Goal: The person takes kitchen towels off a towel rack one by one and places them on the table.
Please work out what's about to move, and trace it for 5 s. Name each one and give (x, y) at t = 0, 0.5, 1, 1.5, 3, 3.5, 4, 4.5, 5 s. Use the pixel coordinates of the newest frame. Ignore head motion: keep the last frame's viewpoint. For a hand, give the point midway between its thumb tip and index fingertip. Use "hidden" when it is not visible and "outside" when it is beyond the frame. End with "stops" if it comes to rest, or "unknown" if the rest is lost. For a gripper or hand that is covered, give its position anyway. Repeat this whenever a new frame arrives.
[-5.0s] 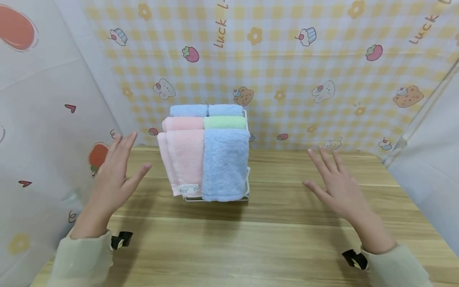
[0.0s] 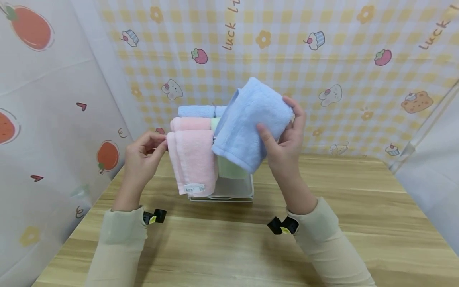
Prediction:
light blue towel: (252, 124) (260, 119) (278, 106) (302, 104) (291, 157) (283, 171) (274, 171) (271, 172) (272, 175)
right hand: (269, 110) (279, 109) (301, 103) (329, 100) (300, 141) (286, 150) (275, 150) (268, 151) (267, 158)

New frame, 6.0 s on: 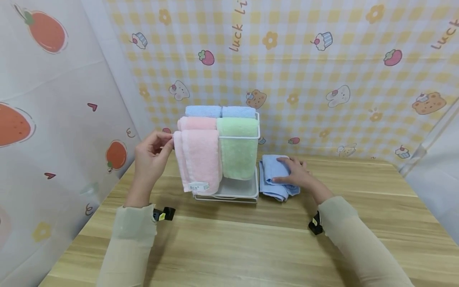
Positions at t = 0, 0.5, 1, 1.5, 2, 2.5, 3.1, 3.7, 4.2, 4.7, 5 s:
pink towel with white label: (199, 162) (199, 162) (199, 162) (199, 162) (199, 162) (199, 162) (197, 161) (198, 160) (206, 152) (228, 150) (238, 148)
right hand: (273, 169) (279, 165) (265, 167) (240, 161) (219, 150) (207, 143) (195, 139) (194, 141) (203, 138) (229, 135) (240, 133)

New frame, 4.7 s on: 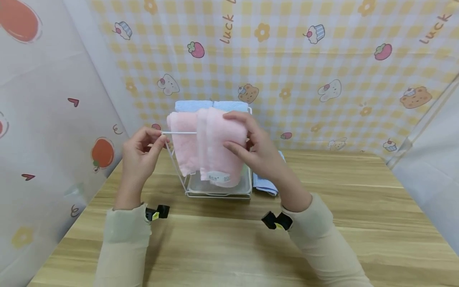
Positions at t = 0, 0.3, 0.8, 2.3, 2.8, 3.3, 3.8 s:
pink towel with white label: (221, 147) (231, 146) (237, 139) (278, 105) (294, 106) (310, 118) (312, 141)
right hand: (221, 131) (233, 130) (240, 124) (302, 94) (320, 94) (330, 98) (324, 122)

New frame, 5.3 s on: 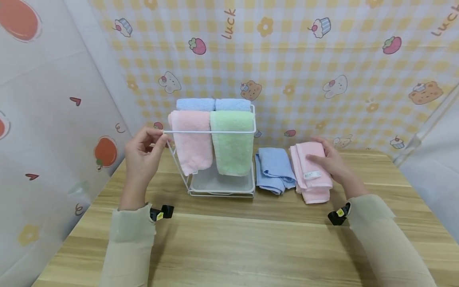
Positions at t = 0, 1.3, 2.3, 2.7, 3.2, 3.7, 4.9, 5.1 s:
pink towel with white label: (311, 171) (310, 177) (304, 179) stops
right hand: (308, 146) (302, 163) (299, 150) (284, 141) (265, 115) (232, 111) (232, 118) (232, 118)

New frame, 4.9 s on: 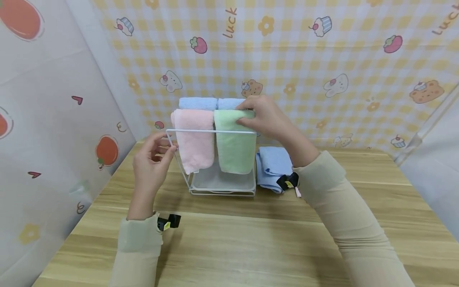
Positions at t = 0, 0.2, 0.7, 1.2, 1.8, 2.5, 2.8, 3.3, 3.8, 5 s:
light green towel: (236, 142) (236, 141) (235, 137) (235, 134) (234, 128) (238, 109) (246, 101) (259, 93) (283, 86) (331, 131)
right hand: (233, 117) (233, 116) (234, 113) (235, 108) (236, 101) (252, 84) (266, 78) (286, 77) (317, 72) (357, 102)

